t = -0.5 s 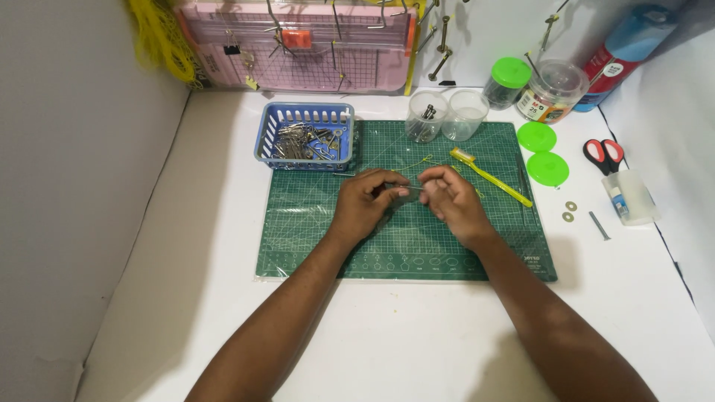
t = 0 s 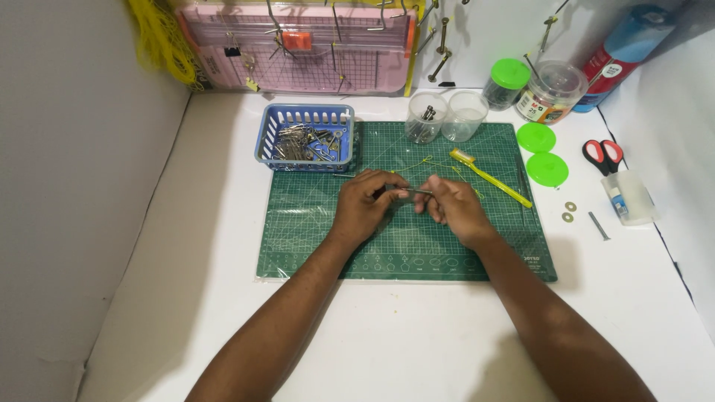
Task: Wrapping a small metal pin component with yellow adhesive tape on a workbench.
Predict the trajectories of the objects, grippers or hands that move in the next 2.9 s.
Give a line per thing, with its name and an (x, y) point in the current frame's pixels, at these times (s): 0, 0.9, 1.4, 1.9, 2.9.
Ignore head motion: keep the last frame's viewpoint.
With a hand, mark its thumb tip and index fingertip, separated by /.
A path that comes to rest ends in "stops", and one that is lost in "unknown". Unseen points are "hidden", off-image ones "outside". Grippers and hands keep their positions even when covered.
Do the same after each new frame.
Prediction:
thin metal pin: (418, 191) (422, 193) (431, 191) (435, 192) (444, 192)
small metal nut: hidden (401, 190) (401, 185) (396, 171) (409, 201)
left hand: (406, 193)/(405, 185) (406, 193)/(404, 188) (400, 190)/(399, 181) (397, 176)/(395, 167) (413, 208)/(414, 199)
right hand: (436, 181)/(419, 192) (421, 191)/(422, 201) (420, 193)/(421, 194) (428, 228)/(430, 218) (451, 178)/(448, 170)

